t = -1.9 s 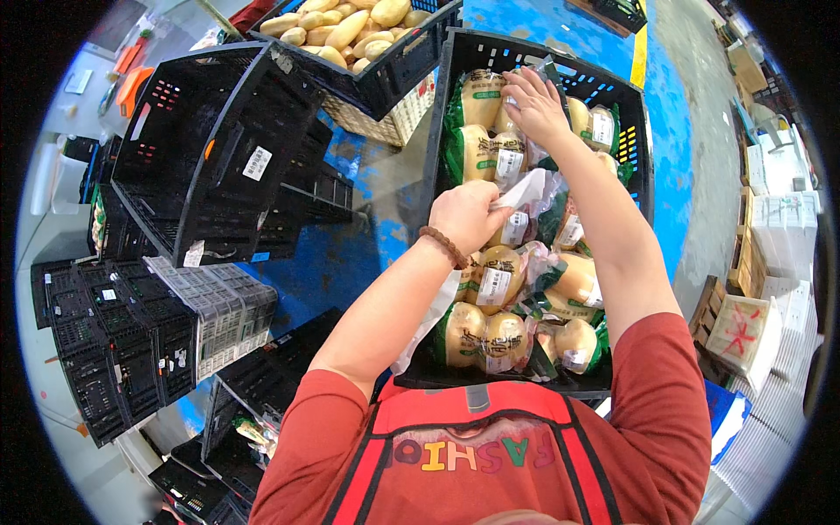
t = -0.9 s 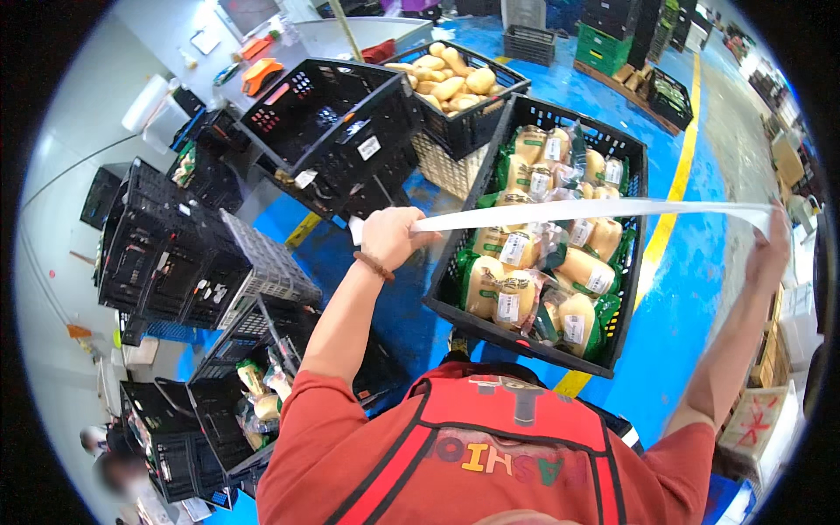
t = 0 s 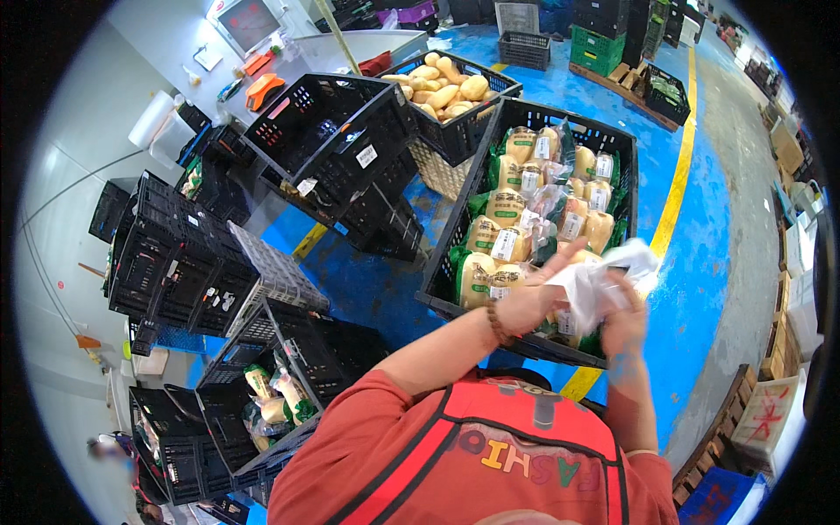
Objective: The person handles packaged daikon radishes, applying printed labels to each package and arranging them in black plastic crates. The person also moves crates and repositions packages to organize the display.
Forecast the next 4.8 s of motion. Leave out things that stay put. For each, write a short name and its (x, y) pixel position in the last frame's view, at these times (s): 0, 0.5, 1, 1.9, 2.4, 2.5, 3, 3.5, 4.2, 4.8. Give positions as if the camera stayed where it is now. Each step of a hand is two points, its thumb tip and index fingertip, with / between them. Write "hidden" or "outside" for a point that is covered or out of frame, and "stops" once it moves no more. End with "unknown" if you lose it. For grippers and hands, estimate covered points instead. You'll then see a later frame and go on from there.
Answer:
white label backing strip: (597, 282) (534, 305) (533, 286) (625, 429) (597, 490) (608, 489) hidden hidden hidden hidden
left hand: (561, 276)/(575, 242) (529, 285)/(547, 279) (532, 242)/(539, 233) (609, 410)/(624, 397) (624, 398)/(634, 392) (615, 352)/(629, 342) (504, 174)/(499, 164) (535, 178)/(527, 170) (515, 171)/(516, 172) (522, 156)/(523, 156)
right hand: (607, 302)/(612, 272) (498, 326)/(520, 281) (530, 328)/(552, 297) (630, 428)/(640, 429) (596, 490)/(606, 497) (604, 488)/(614, 497) (686, 333)/(690, 325) (569, 142)/(579, 144) (569, 128)/(568, 126) (565, 129)/(569, 132)

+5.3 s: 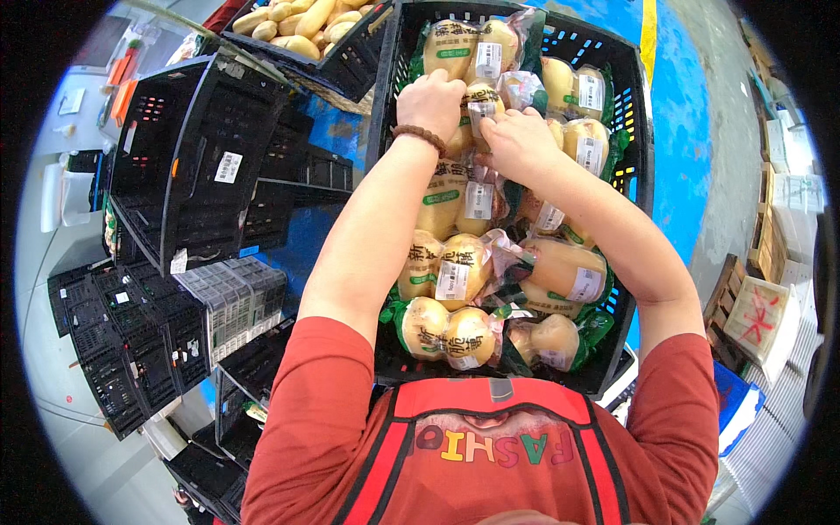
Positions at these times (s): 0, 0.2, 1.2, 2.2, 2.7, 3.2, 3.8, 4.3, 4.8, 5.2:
bagged daikon radishes: (459, 197) (459, 197) (459, 197) (459, 197) (459, 197) (459, 197) (459, 197) (459, 197) (459, 197) (459, 170)
bagged daikon radishes: (446, 269) (446, 269) (449, 272) (453, 253) (448, 250) (452, 240) (443, 249) (448, 241) (442, 232) (442, 232)
left hand: (451, 93)/(454, 95) (453, 95)/(454, 98) (486, 278)/(481, 232) (499, 210)/(493, 200) (498, 207)/(480, 202) (474, 258)/(475, 196) (476, 346)/(471, 292) (477, 339)/(482, 291) (480, 334)/(477, 280) (483, 303)/(473, 276)
right hand: (492, 147)/(495, 139) (492, 169)/(508, 153) (478, 132)/(493, 128) (487, 139)/(497, 128) (468, 346)/(462, 296) (482, 310)/(480, 282) (498, 241)/(503, 222) (499, 215)/(503, 209) (488, 192)/(496, 177) (429, 163)/(458, 126)

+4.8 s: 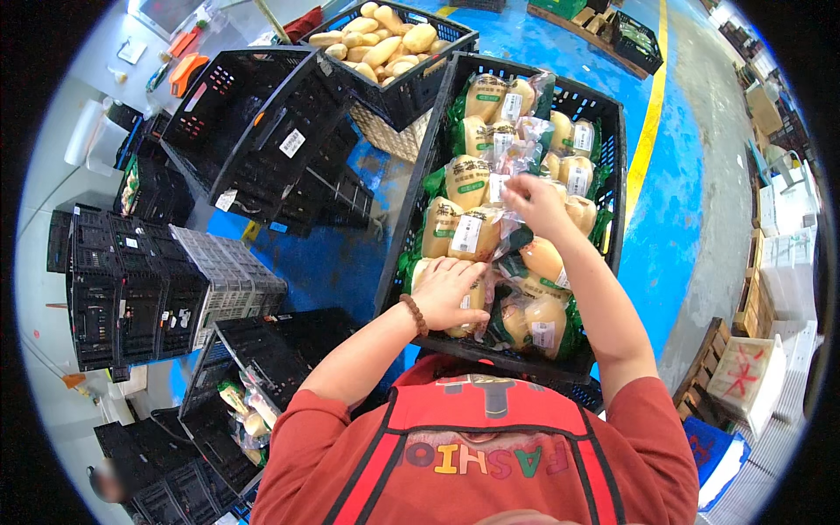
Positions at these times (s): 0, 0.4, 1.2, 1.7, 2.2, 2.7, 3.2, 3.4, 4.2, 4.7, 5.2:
bagged daikon radishes: (461, 231) (461, 231) (461, 231) (461, 231) (461, 231) (459, 220) (469, 218) (472, 215) (472, 224) stops
left hand: (481, 312)/(484, 264) (488, 280)/(482, 261) (491, 275)/(490, 245) (482, 295)/(487, 258) (459, 245)/(456, 205) (442, 225)/(445, 203) (489, 250)/(469, 194) (491, 244)/(479, 191) (510, 188)/(496, 160) stops
right hand: (501, 196)/(508, 189) (458, 175)/(483, 154) (460, 173)/(481, 149) (464, 171)/(483, 151) (499, 195)/(498, 180) (471, 256)/(458, 241) (501, 208)/(498, 190) (504, 210)/(502, 194) (494, 140)/(494, 125) (524, 92)/(542, 94) (536, 130)/(544, 115)

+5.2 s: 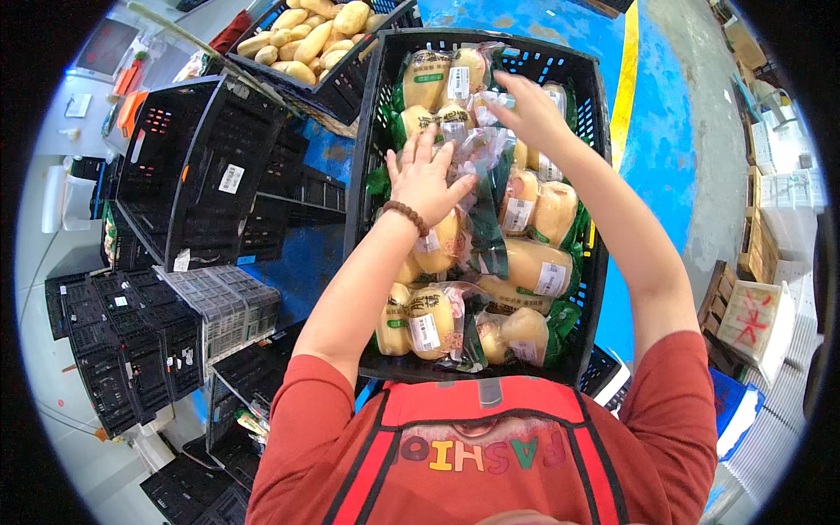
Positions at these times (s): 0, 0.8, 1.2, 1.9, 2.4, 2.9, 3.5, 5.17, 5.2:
bagged daikon radishes: hidden hidden hidden (280, 430) (280, 430) (280, 430) (290, 423) (251, 407) (251, 407)
bagged daikon radishes: hidden hidden hidden hidden (292, 406) (292, 406) (292, 406) (306, 388) (308, 387)
left hand: (470, 182)/(449, 146) (509, 347)/(522, 298) (484, 350)/(487, 310) (390, 433)/(381, 417) (359, 447)/(350, 438) (296, 441)/(291, 440) (288, 440)/(281, 433) (281, 422)/(280, 421) (281, 419)/(280, 419)
right hand: (493, 109)/(501, 86) (539, 328)/(538, 304) (505, 318)/(498, 301) (419, 292)/(421, 283) (425, 233)/(430, 225) (311, 361)/(306, 352) (277, 407)/(275, 398) (284, 382)/(286, 375) (288, 382)/(288, 374)

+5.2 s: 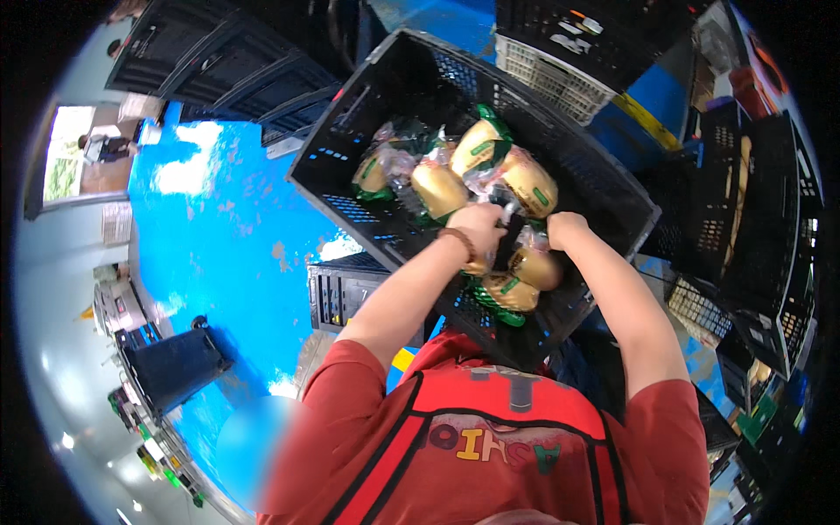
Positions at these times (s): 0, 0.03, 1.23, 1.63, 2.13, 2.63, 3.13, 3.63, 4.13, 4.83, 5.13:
empty black plastic crate: (781, 236) (781, 236) (781, 236) (781, 236) (781, 236) (781, 236) (774, 249) (762, 277) (749, 324) (681, 517) outside
bagged daikon radishes: (440, 188) (440, 188) (459, 200) stops
bagged daikon radishes: (375, 171) (375, 171) (375, 171) (380, 163) (385, 161) (385, 172) (407, 178) stops
left hand: (498, 231)/(493, 220) (504, 233)/(497, 222) (452, 150)/(447, 141) (388, 175)/(379, 156) (394, 175)/(392, 145) (388, 155)/(372, 142) (579, 254)/(584, 226) (691, 318)/(682, 309) (681, 365)/(691, 350) (636, 487)/(633, 482) (627, 500)/(616, 497)
right hand: (552, 239)/(554, 235) (550, 243)/(554, 237) (540, 234)/(541, 235) (536, 227)/(537, 227) (550, 296)/(555, 285) (729, 343)/(739, 336) (770, 338)/(784, 332) (763, 350)/(771, 347) (735, 425)/(748, 428) outside outside

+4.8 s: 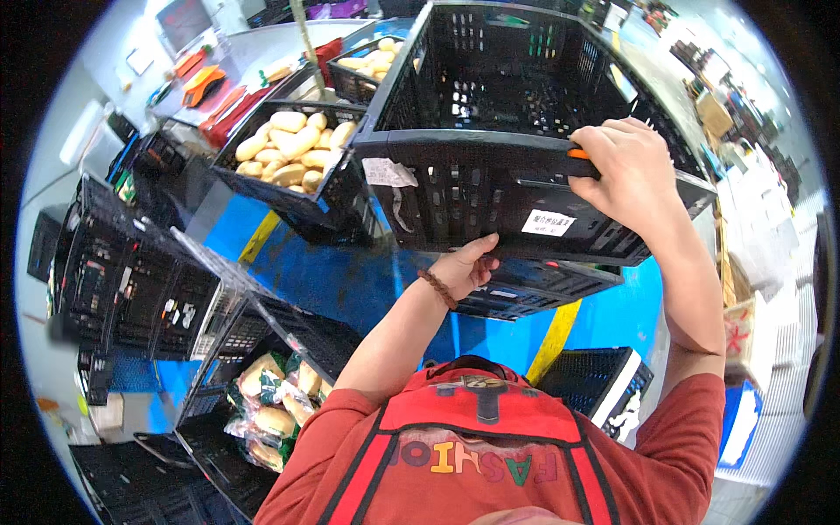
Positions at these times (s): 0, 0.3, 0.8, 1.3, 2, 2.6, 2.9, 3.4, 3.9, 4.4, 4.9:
empty black plastic crate: (525, 131) (575, 160) (568, 162) (566, 171) (562, 184) (558, 164) stops
bagged daikon radishes: (306, 376) (306, 376) (306, 376) (306, 376) (306, 376) (306, 376) (306, 376) (306, 376) (306, 370) (316, 370) (258, 377)
left hand: (489, 237)/(491, 240) (518, 235)/(524, 249) (493, 234)/(416, 203) (488, 231)/(428, 197) (449, 242)/(444, 233) (396, 297)/(369, 276) (277, 387)/(267, 387) (299, 393)/(293, 393) (320, 373)/(306, 364) (336, 373)/(312, 357) (267, 378)/(227, 363)
right hand: (579, 176)/(582, 146) (618, 197)/(630, 177) (593, 220)/(600, 220) (593, 226)/(605, 217) (686, 261)/(685, 244) (584, 319)/(580, 312) (498, 351)/(495, 344) (464, 357)/(462, 349) (444, 357)/(442, 346) (447, 358)/(444, 347) (370, 346)/(355, 329)

